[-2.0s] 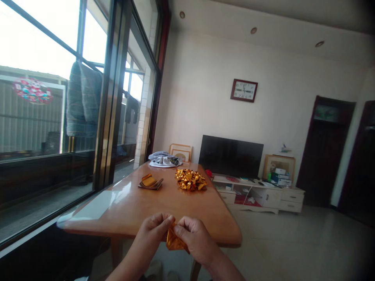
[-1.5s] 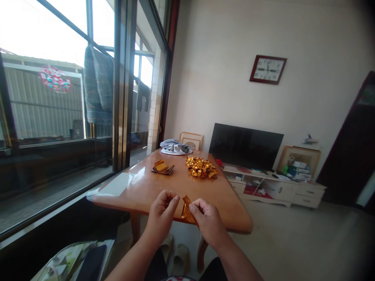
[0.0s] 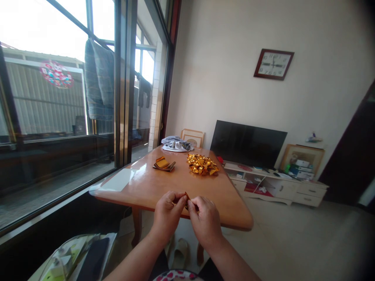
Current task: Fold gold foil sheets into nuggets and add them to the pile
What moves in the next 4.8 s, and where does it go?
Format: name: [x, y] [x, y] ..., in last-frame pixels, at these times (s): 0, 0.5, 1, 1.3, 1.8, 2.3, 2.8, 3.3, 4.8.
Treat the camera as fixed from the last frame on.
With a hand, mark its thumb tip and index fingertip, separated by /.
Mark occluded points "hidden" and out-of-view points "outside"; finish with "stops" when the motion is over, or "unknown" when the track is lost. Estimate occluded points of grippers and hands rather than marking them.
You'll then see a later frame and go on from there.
gold foil sheet: [186, 201] [187, 199] [186, 205] [186, 206] [188, 212] [188, 213] [186, 212] [184, 209] [188, 212]
left hand: [187, 198]/[186, 199] [187, 198]/[185, 202] [186, 196]/[185, 204] [187, 195]/[184, 206] [188, 197]/[189, 203] [189, 198]/[187, 207] [186, 196]/[185, 204] [183, 195]/[183, 203] [187, 197]/[184, 209]

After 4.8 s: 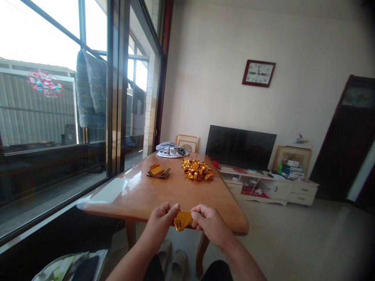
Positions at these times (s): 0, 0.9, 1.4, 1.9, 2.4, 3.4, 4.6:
gold foil sheet: [183, 220] [185, 217] [188, 211] [189, 210] [190, 206] [191, 209] [194, 210]
left hand: [181, 205]/[179, 218] [188, 210]/[187, 218] [188, 208]/[189, 211] [189, 209]/[190, 212] [189, 212]/[189, 211] [189, 212]/[190, 214] [192, 213]/[193, 216]
right hand: [192, 212]/[191, 217] [202, 201]/[200, 207] [195, 206]/[191, 206] [194, 204]/[192, 204] [195, 206]/[193, 210] [196, 205]/[195, 208] [198, 203]/[198, 208]

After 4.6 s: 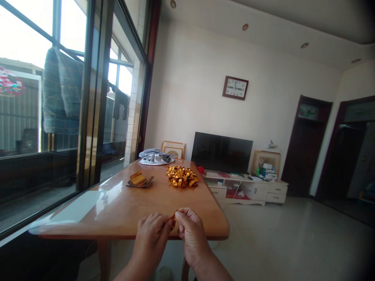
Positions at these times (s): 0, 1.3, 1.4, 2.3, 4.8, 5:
gold foil sheet: [174, 219] [173, 232] [173, 233] [178, 223] [182, 223] [183, 221]
left hand: [172, 223]/[173, 227] [175, 224]/[174, 236] [175, 224]/[173, 236] [164, 231]/[166, 216] unknown
right hand: [178, 212]/[178, 217] [180, 215]/[180, 222] [180, 215]/[180, 223] [189, 208]/[190, 214] [193, 209]/[193, 216] [196, 209]/[195, 214]

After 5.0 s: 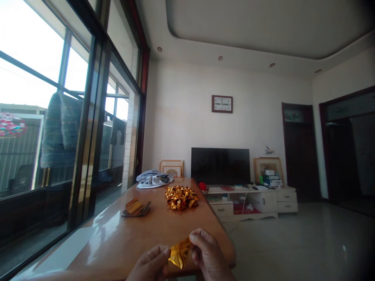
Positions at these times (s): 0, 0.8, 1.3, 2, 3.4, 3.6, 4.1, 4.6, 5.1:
gold foil sheet: [180, 252] [179, 244] [179, 243] [177, 247] [177, 244] [177, 244] [176, 245] [174, 247] [174, 248]
left hand: [170, 250]/[166, 266] [168, 244]/[169, 252] [169, 244]/[169, 248] [171, 251]/[173, 256] [172, 253]/[172, 243] [172, 253]/[172, 242] [169, 254]/[170, 242] [169, 258]/[170, 241] [169, 256]/[168, 247]
right hand: [192, 235]/[193, 242] [192, 236]/[191, 237] [190, 239]/[193, 237] [188, 256]/[189, 249] [186, 246]/[186, 246] [188, 247]/[185, 242] [186, 251]/[183, 243] [186, 255]/[181, 246] [186, 254]/[182, 247]

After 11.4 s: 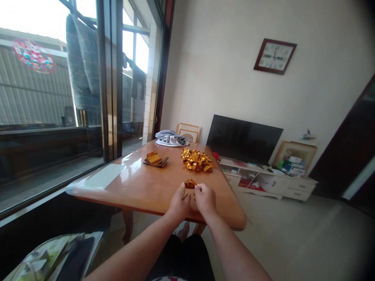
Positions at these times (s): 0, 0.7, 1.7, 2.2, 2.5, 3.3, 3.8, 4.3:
gold foil sheet: [190, 184] [189, 172] [183, 168] stops
left hand: [189, 194]/[187, 183] [183, 180]/[182, 170] [182, 172]/[182, 164] [182, 171]/[183, 166] [182, 172]/[184, 169] [183, 171]/[183, 170] [182, 171]/[181, 171] [186, 171]/[186, 164]
right hand: [198, 187]/[194, 191] [195, 175]/[194, 178] [188, 169]/[187, 171] [188, 169]/[188, 172] [188, 170]/[188, 171] [189, 167]/[188, 172] stops

